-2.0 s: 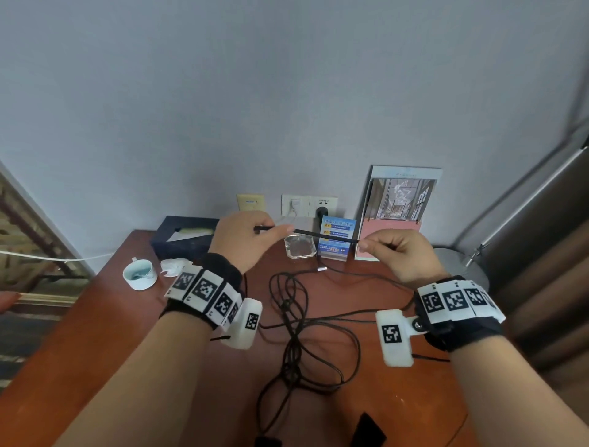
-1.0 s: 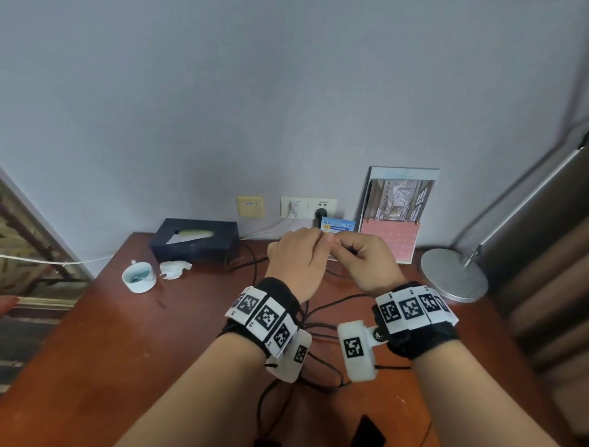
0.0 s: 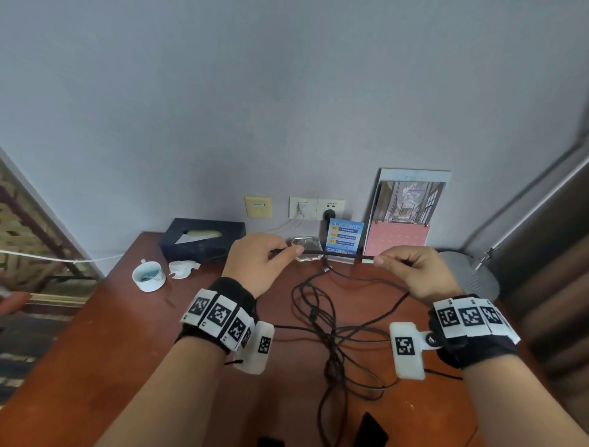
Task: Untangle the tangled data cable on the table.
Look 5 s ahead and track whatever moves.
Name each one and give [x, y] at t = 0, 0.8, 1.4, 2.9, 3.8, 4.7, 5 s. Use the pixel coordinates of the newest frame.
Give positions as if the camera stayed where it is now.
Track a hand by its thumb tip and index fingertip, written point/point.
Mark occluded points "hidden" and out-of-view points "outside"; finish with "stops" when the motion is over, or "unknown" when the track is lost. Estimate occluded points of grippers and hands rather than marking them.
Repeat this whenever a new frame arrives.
black data cable: [329, 332] [342, 333] [346, 330] [345, 326] [349, 322] [345, 310] [341, 310]
left hand: [300, 243]/[283, 265] [342, 251]/[331, 284] [326, 261]/[292, 283] [337, 258]/[322, 252] [318, 262]/[317, 270] [303, 244]/[310, 247] [334, 252]/[325, 242]
right hand: [372, 257]/[372, 261] [340, 266]/[342, 274] [361, 267]/[370, 278] [336, 268]/[348, 278] [331, 269]/[343, 284] [337, 261]/[336, 269] [328, 265]/[317, 267]

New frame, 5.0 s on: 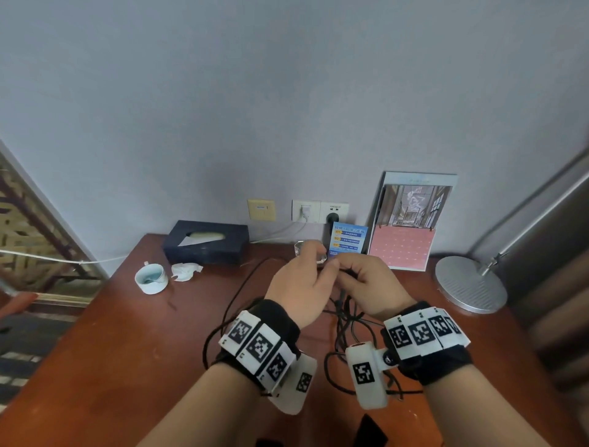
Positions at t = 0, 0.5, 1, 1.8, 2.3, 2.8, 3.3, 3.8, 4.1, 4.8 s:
black data cable: [343, 318] [338, 318] [339, 321] [341, 318] [333, 323] [333, 325] [336, 325] [334, 327] [337, 324] [332, 333]
left hand: [336, 259]/[327, 248] [336, 253]/[328, 238] [333, 270]/[335, 260] [336, 255]/[321, 229] [318, 251]/[306, 231] [323, 249]/[318, 259] [316, 253]/[325, 241] [322, 254]/[335, 259] [317, 264]/[327, 255] [336, 272]/[331, 278]
right hand: [330, 271]/[319, 274] [335, 277]/[326, 275] [333, 274]/[322, 268] [342, 259]/[333, 255] [331, 259]/[336, 267] [330, 257]/[348, 271] [343, 266]/[338, 252] [347, 262]/[347, 261] [374, 256]/[375, 261] [337, 277]/[337, 273]

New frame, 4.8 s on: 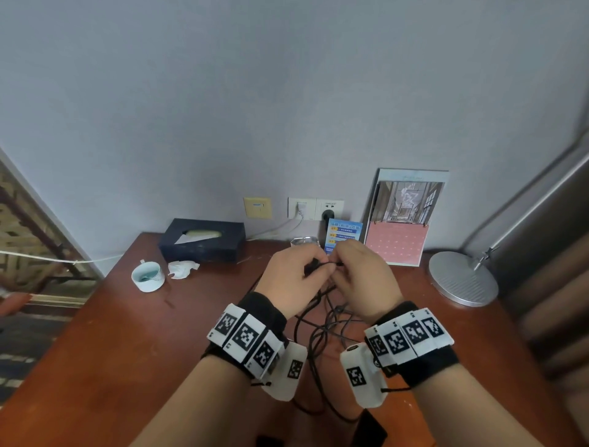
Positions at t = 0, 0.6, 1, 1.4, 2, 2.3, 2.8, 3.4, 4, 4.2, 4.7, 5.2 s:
black data cable: [329, 323] [326, 321] [327, 321] [326, 315] [324, 324] [323, 326] [328, 319] [327, 325] [315, 324] [312, 316] [322, 314] [318, 315]
left hand: [331, 265]/[327, 270] [312, 260]/[310, 272] [321, 277]/[326, 271] [300, 267]/[296, 281] [313, 286]/[321, 276] [315, 270]/[316, 265] [305, 271]/[299, 282] [326, 252]/[323, 263] [312, 210]/[309, 229] [316, 214]/[315, 214] [321, 225]/[322, 222] [325, 230]/[333, 218]
right hand: [333, 270]/[333, 266] [363, 256]/[382, 222] [333, 270]/[330, 263] [380, 245]/[382, 239] [321, 280]/[322, 272] [323, 272]/[328, 272] [375, 256]/[372, 262] [323, 266]/[320, 253] [345, 220]/[341, 229] [358, 204]/[352, 211] [343, 239]/[343, 206] [338, 218]/[333, 220]

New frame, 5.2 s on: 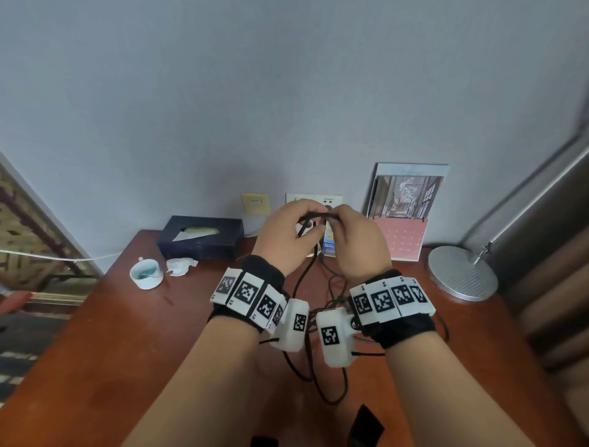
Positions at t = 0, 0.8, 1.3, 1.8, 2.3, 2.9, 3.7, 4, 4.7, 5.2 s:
black data cable: [314, 311] [313, 308] [312, 312] [317, 312] [313, 314] [317, 312] [312, 294] [311, 294] [298, 292] [307, 290]
left hand: [321, 225]/[328, 213] [314, 207]/[320, 200] [290, 223]/[306, 205] [289, 216]/[287, 232] [302, 238]/[311, 226] [270, 272]/[297, 276] [303, 230]/[314, 220] [295, 242]/[298, 243] [284, 228]/[283, 236] [315, 240]/[320, 236]
right hand: [333, 213]/[329, 215] [328, 223]/[321, 195] [352, 202]/[353, 207] [387, 218]/[399, 185] [360, 200]/[353, 213] [407, 147]/[387, 165] [307, 229]/[309, 216] [321, 207]/[314, 217] [379, 200]/[373, 180] [307, 219]/[320, 220]

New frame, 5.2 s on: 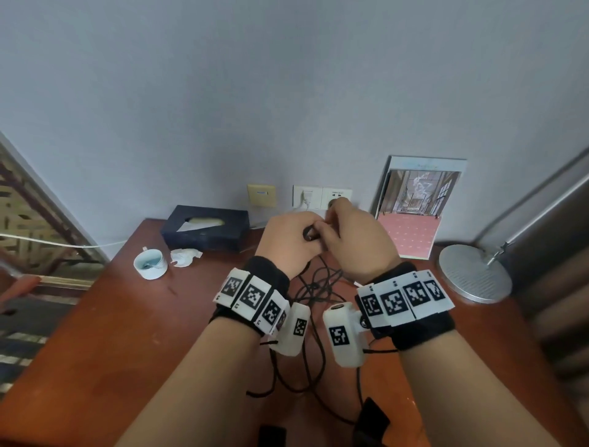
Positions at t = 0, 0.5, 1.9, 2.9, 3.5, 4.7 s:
black data cable: [313, 292] [312, 300] [292, 310] [314, 304] [326, 321] [339, 334]
left hand: [323, 239]/[328, 234] [323, 260]/[328, 256] [315, 256]/[313, 252] [319, 226]/[336, 189] [230, 225]/[252, 228] [334, 244]/[326, 254]
right hand: [315, 217]/[329, 218] [326, 241]/[329, 255] [318, 240]/[330, 256] [331, 238]/[326, 214] [340, 224]/[352, 237] [330, 242]/[335, 252]

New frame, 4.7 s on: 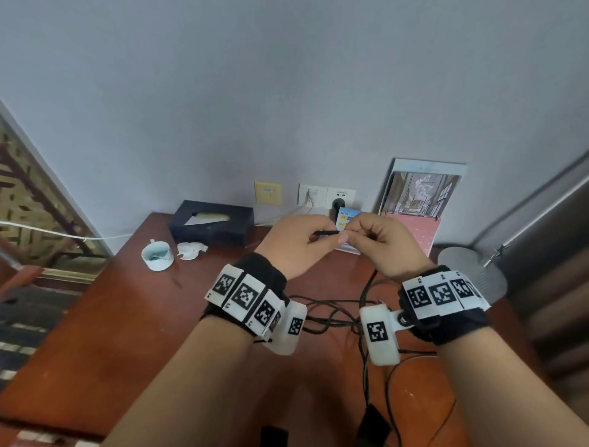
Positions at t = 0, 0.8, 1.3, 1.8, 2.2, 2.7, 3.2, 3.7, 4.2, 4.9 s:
black data cable: [348, 317] [362, 263] [354, 271] [357, 292] [370, 297] [348, 298] [362, 292] [351, 287] [362, 281] [348, 308]
left hand: [345, 233]/[336, 243] [262, 187]/[257, 198] [279, 221]/[294, 209] [325, 218]/[321, 229] [273, 202]/[271, 214] [346, 241]/[341, 242] [337, 238]/[339, 242] [286, 185]/[292, 189] [224, 161]/[236, 161] [317, 185]/[320, 195]
right hand: [340, 232]/[345, 242] [377, 247]/[371, 251] [353, 231]/[345, 237] [343, 238]/[349, 252] [378, 248]/[380, 255] [345, 245]/[339, 252] [384, 228]/[386, 245] [421, 263]/[425, 281] [447, 286]/[447, 295] [354, 242]/[349, 260]

